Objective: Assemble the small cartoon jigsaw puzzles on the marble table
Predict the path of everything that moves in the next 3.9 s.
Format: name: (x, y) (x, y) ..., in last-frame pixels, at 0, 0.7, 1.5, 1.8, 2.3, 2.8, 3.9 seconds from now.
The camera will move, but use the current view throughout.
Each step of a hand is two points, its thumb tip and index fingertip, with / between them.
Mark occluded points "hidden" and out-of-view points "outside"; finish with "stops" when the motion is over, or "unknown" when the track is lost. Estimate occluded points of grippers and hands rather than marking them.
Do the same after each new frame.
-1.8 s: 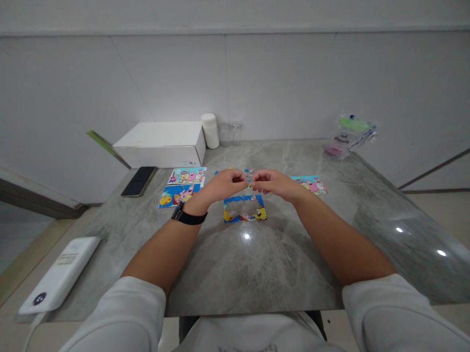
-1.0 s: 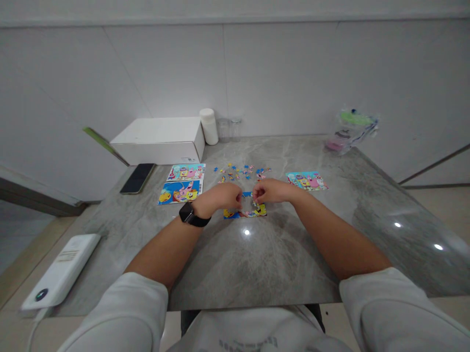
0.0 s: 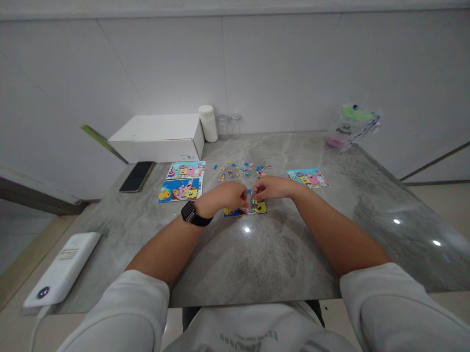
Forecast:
yellow cartoon jigsaw piece: (254, 201) (251, 190) (252, 194) (255, 201) (254, 206) stops
left hand: (248, 207)/(242, 206) (248, 190)/(249, 191) (252, 194)/(248, 198) (251, 202)/(247, 205) (253, 212)/(245, 210) (253, 204)/(244, 206) (252, 207)/(245, 208)

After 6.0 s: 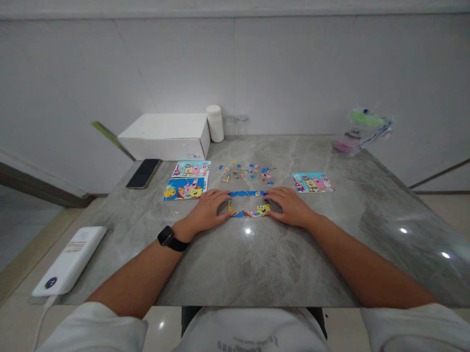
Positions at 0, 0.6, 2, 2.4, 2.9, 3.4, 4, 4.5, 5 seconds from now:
left hand: (232, 214)/(234, 201) (234, 213)/(235, 200) (221, 183)/(223, 180) (223, 183)/(225, 181) (223, 184)/(223, 185) (223, 183)/(225, 181) (226, 182)/(229, 181) (234, 187)/(238, 186) (256, 211)/(263, 203)
right hand: (266, 213)/(262, 200) (265, 213)/(260, 200) (273, 178)/(268, 175) (271, 183)/(268, 182) (271, 182)/(266, 179) (268, 183)/(265, 181) (269, 184)/(269, 182) stops

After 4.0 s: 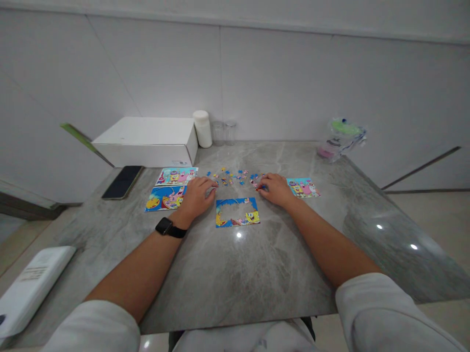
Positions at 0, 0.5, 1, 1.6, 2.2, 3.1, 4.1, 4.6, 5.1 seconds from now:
blue patterned jigsaw piece: hidden (259, 186) (257, 187) (255, 193) (251, 206) stops
left hand: (214, 190)/(217, 188) (222, 195)/(226, 194) (245, 220)/(252, 212) (258, 246)/(259, 231) (261, 249)/(255, 230) (259, 249)/(256, 231) (258, 247)/(256, 229) (258, 244)/(254, 231) (253, 226)/(255, 220)
right hand: (258, 190)/(257, 188) (259, 192)/(258, 189) (258, 191)/(258, 190) (254, 195)/(254, 195) (253, 208)/(250, 208) (255, 204)/(252, 204) (252, 209)/(251, 208) (252, 210)/(250, 210) (264, 180)/(263, 174)

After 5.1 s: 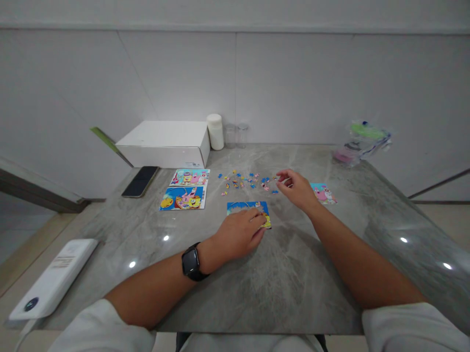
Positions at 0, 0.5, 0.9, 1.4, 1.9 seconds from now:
left hand: (265, 231)/(267, 225) (217, 179)/(218, 172) (219, 185)/(222, 176) (231, 193)/(234, 181) (258, 231)/(266, 227)
right hand: (277, 184)/(275, 178) (282, 188)/(278, 183) (279, 193)/(272, 190) (276, 197)/(271, 194) (276, 199)/(270, 196)

